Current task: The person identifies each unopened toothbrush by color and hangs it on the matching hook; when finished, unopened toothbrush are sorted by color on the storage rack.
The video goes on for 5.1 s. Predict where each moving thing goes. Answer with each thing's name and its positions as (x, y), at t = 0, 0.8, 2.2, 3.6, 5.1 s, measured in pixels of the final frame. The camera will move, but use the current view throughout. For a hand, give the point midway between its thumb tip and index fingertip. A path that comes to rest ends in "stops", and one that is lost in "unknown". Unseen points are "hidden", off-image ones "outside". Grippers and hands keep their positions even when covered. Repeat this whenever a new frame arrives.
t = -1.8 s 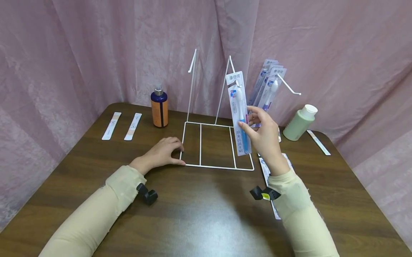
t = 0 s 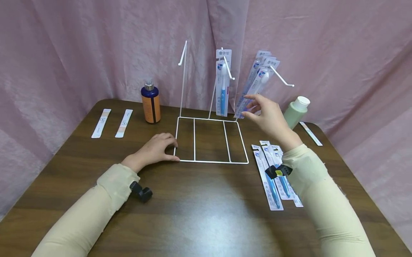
packaged blue toothbrush: (288, 178) (288, 178) (291, 175) (309, 116) (229, 102)
right hand: (241, 105) (281, 148) (286, 169) (309, 115) (230, 101)

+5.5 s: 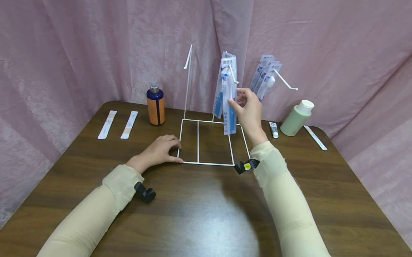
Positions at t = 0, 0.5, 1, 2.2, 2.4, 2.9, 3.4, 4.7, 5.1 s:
packaged blue toothbrush: (229, 96) (226, 92) (222, 89) stops
packaged blue toothbrush: (279, 173) (279, 173) (279, 173) (279, 173) (279, 173) (279, 173) (279, 173) (309, 126) (303, 110)
right hand: (230, 96) (226, 93) (231, 97) (275, 154) (277, 162) (275, 167) (275, 168) (309, 124) (304, 112)

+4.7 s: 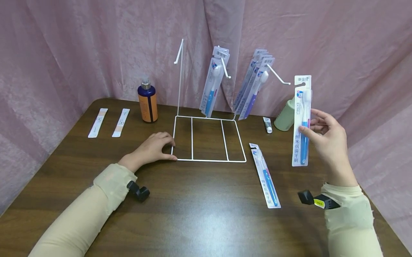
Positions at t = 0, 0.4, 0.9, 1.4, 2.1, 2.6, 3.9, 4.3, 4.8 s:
packaged blue toothbrush: (302, 121) (296, 106) (253, 104) (236, 107) (224, 97) (218, 88) (215, 83) stops
right hand: (303, 120) (297, 107) (256, 107) (240, 109) (226, 97) (219, 91) (256, 128) (264, 151) (261, 166)

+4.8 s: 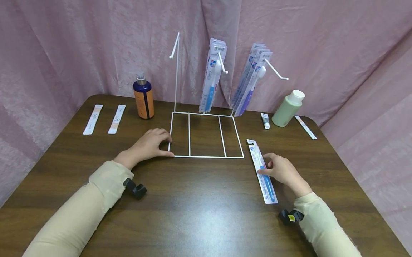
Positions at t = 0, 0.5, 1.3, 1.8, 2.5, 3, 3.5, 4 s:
packaged blue toothbrush: (262, 171) (264, 170) (292, 129) (285, 104) (238, 105) (224, 102) (218, 91) (215, 86)
right hand: (259, 163) (261, 163) (292, 125) (285, 106) (239, 108) (225, 102) (218, 93) (215, 90)

